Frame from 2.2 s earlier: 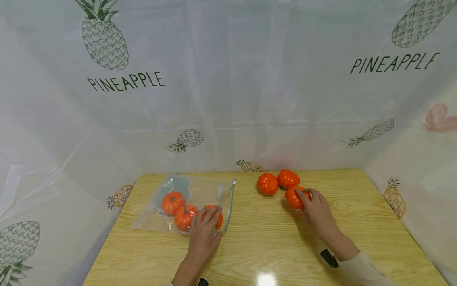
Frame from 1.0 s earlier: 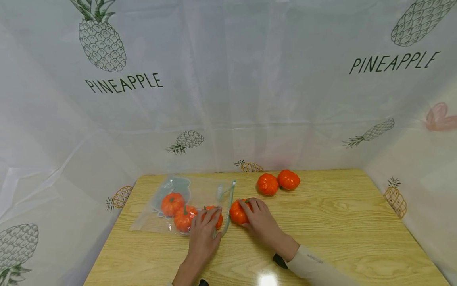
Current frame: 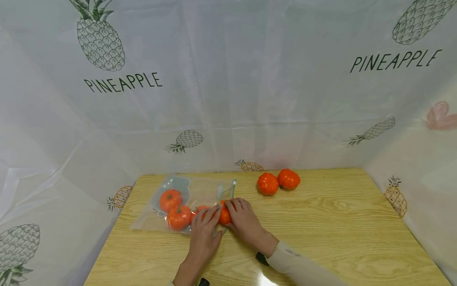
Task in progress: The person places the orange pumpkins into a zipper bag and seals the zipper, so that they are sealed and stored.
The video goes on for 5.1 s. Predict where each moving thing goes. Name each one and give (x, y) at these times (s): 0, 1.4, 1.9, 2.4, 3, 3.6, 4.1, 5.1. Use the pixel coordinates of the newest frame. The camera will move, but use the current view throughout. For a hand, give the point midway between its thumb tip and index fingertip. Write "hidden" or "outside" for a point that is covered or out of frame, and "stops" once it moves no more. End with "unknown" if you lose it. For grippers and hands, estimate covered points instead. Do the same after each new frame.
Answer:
small orange pumpkin: (226, 212) (219, 211) (214, 210) stops
small orange pumpkin: (202, 217) (193, 218) (190, 218) stops
small orange pumpkin: (179, 218) (171, 217) (167, 218) stops
right hand: (226, 215) (223, 216) (221, 213) (242, 208) (272, 195) (291, 187) (295, 181) (291, 180)

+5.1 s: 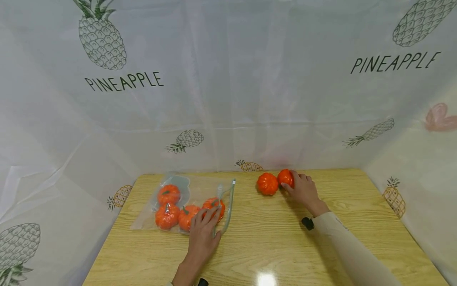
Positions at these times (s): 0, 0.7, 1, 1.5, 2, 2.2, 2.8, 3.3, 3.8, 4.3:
small orange pumpkin: (214, 209) (214, 209) (214, 209) (214, 209) (214, 209) (214, 209) (214, 209) (214, 209) (207, 206) (204, 204)
small orange pumpkin: (288, 179) (292, 176) (289, 175) (274, 180) (256, 194) (249, 199) (235, 213) (230, 217) (226, 212) (225, 212)
right hand: (290, 180) (296, 178) (293, 177) (278, 183) (258, 198) (251, 204) (236, 217) (229, 220) (224, 215) (223, 216)

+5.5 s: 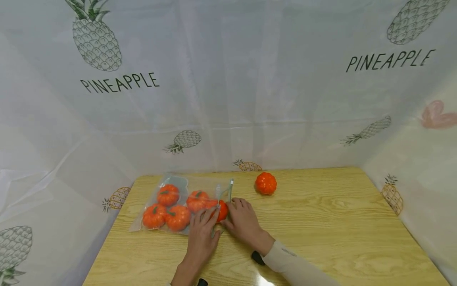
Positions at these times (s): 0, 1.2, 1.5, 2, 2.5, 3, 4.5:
small orange pumpkin: (217, 211) (208, 207) stops
small orange pumpkin: (266, 184) (266, 184) (266, 184) (266, 184) (266, 184) (265, 183) (238, 212)
right hand: (224, 215) (233, 206) (252, 197) (273, 188) (274, 186) (269, 186) (240, 216)

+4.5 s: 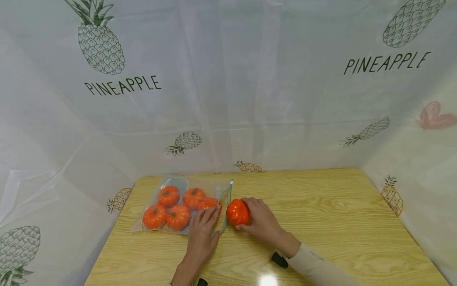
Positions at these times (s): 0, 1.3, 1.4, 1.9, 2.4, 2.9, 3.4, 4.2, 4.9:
small orange pumpkin: (194, 199) (189, 193) (189, 193) (188, 193) (186, 190) stops
small orange pumpkin: (209, 207) (204, 203) (204, 203) (203, 202) (198, 200) (196, 199) stops
small orange pumpkin: (239, 212) (223, 215) (223, 215) (221, 214) (215, 211) (210, 209) (208, 208) (213, 210) (213, 210)
left hand: (220, 223) (220, 223) (220, 223) (220, 224) (220, 224) (220, 224) (221, 224) (222, 224) (231, 226)
right hand: (241, 217) (220, 217) (220, 217) (224, 217) (220, 214) (219, 213) (218, 213) (225, 211) (241, 204)

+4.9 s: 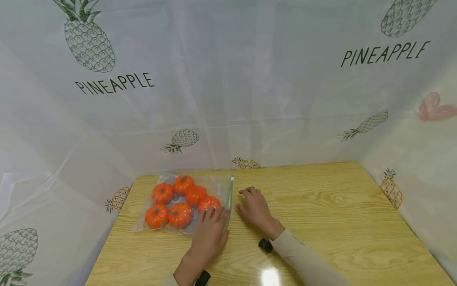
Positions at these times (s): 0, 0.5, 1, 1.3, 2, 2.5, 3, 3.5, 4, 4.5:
left hand: (229, 223) (224, 189) (225, 178) (229, 177) (229, 181) (230, 179) stops
right hand: (239, 201) (239, 193) (237, 187) (235, 183) (233, 182) (234, 183) (233, 185) (232, 184) (231, 182) (231, 186)

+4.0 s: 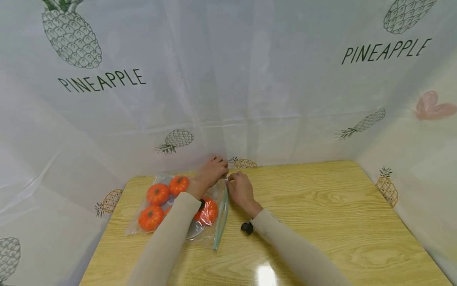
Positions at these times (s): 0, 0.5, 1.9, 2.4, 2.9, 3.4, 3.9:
left hand: (226, 178) (226, 177) (224, 175) (222, 175) (220, 175) stops
right hand: (227, 183) (227, 187) (225, 209) (226, 221) (226, 235) (225, 252) (227, 258)

